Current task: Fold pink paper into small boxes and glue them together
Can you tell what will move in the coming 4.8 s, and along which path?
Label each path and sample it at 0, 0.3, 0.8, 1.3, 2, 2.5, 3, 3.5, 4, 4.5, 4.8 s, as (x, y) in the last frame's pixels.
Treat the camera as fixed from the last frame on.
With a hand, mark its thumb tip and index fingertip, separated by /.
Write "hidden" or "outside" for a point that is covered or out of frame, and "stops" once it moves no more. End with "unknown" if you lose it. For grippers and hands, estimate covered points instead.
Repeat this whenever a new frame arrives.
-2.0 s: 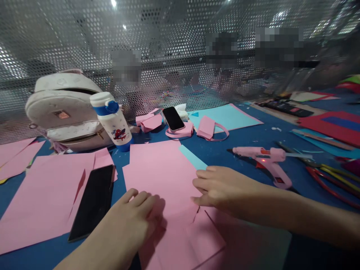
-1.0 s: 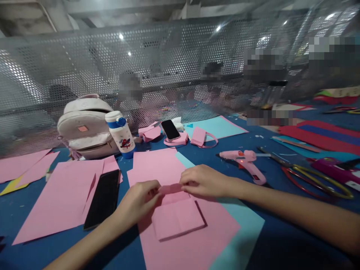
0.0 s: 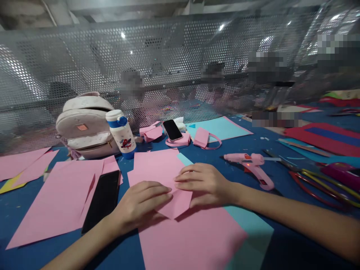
small folded pink paper box: (174, 202) (171, 200) (173, 205) (177, 202) (178, 201) (177, 203) (177, 207) (178, 209) (180, 203) (179, 190) (200, 173)
left hand: (165, 215)/(174, 194) (165, 221)/(174, 190) (174, 227)/(177, 188) (179, 232)/(187, 205) (182, 232)/(190, 199) (182, 237)/(190, 198) (181, 230)/(190, 200) (184, 237)/(190, 202) (181, 233)/(184, 192) (179, 207)/(176, 175) (188, 179)/(193, 164)
right hand: (189, 208)/(175, 187) (185, 191)/(172, 184) (179, 186)/(170, 183) (180, 181)/(169, 169) (181, 176)/(178, 180) (180, 177)/(177, 181) (180, 187)/(169, 183) (180, 186)/(172, 183) (182, 180)/(171, 171) (198, 222)/(188, 225) (195, 232)/(187, 232)

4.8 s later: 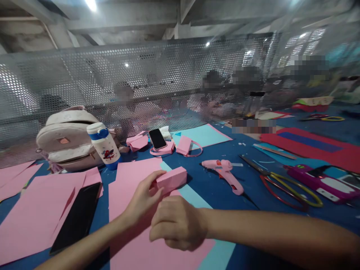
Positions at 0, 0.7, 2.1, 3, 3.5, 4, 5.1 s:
small folded pink paper box: (172, 180) (191, 175) (191, 175) (191, 175) (177, 161) (168, 140) (166, 144)
pink paper sheet: (138, 171) (138, 171) (131, 163) (113, 199) (148, 247) (145, 248) (135, 195)
left hand: (162, 186)/(167, 171) (134, 163)/(139, 159) (104, 127)/(103, 130) (92, 162)/(96, 160) (134, 203)/(142, 206) (133, 206)/(141, 209) (104, 192)/(105, 172)
right hand: (158, 239)/(151, 239) (153, 241)/(149, 245) (150, 250)/(150, 246) (188, 175)/(174, 170) (184, 161)/(173, 154) (175, 141)/(165, 133) (158, 170)/(154, 163)

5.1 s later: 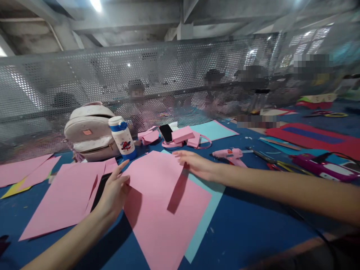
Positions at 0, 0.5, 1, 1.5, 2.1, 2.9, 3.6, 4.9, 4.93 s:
small folded pink paper box: (182, 135) (179, 138) (160, 137) (148, 148) stops
pink paper sheet: (156, 180) (159, 181) (159, 183) (157, 192) (156, 195) (164, 194) (167, 186) (166, 170) (165, 170)
left hand: (132, 175)/(129, 159) (137, 183)/(136, 167) (137, 184)/(138, 169) (137, 188)/(138, 174) (137, 182)/(137, 169) (119, 194)/(126, 166) (120, 202)/(132, 169) (146, 176)/(155, 164) (146, 176)/(155, 164)
right hand: (176, 158)/(171, 153) (187, 142)/(176, 133) (165, 135)/(160, 133) (152, 144)/(145, 144) (152, 170)/(145, 163) (171, 162)/(171, 165) (178, 159)/(178, 161) (184, 174)/(181, 169) (184, 176)/(180, 169)

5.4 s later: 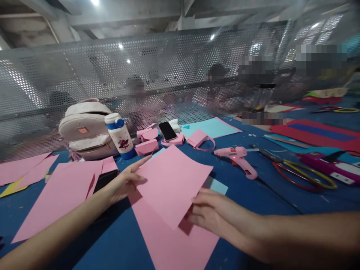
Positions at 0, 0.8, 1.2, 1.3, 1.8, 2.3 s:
pink paper sheet: (172, 184) (186, 215) (184, 210) (183, 210) (183, 205) (181, 210)
left hand: (145, 179)/(151, 155) (143, 200)/(163, 172) (145, 193)/(165, 178) (147, 192)/(165, 181) (151, 192)/(162, 180) (151, 192)/(163, 181)
right hand: (187, 201)/(179, 192) (178, 174)/(177, 174) (176, 172)/(170, 173) (176, 171)/(171, 173) (174, 171)/(167, 172) (174, 177)/(165, 174)

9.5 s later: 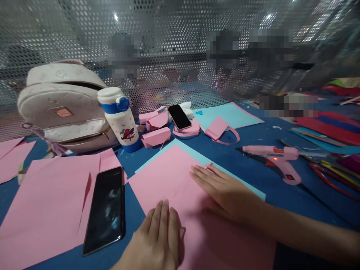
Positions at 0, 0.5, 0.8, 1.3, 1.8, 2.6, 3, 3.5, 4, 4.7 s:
pink paper sheet: (208, 236) (215, 233) (212, 236) (202, 232) (181, 236) (197, 190) (191, 189) (190, 185) (191, 185) (190, 190)
left hand: (179, 227)/(175, 211) (178, 223)/(180, 211) (165, 196)/(171, 189) (176, 215)/(189, 200) (179, 208)/(188, 206) (192, 218)/(187, 228) (186, 209)/(181, 220) (190, 212)/(198, 210) (195, 220)/(213, 211) (165, 245)/(182, 228)
right hand: (200, 204)/(190, 175) (212, 182)/(204, 166) (206, 171)/(205, 173) (231, 214)/(241, 227) (206, 206)/(212, 206) (213, 203)/(220, 209) (208, 203)/(214, 206) (208, 201)/(213, 205) (208, 205)/(214, 206) (206, 204)/(212, 204)

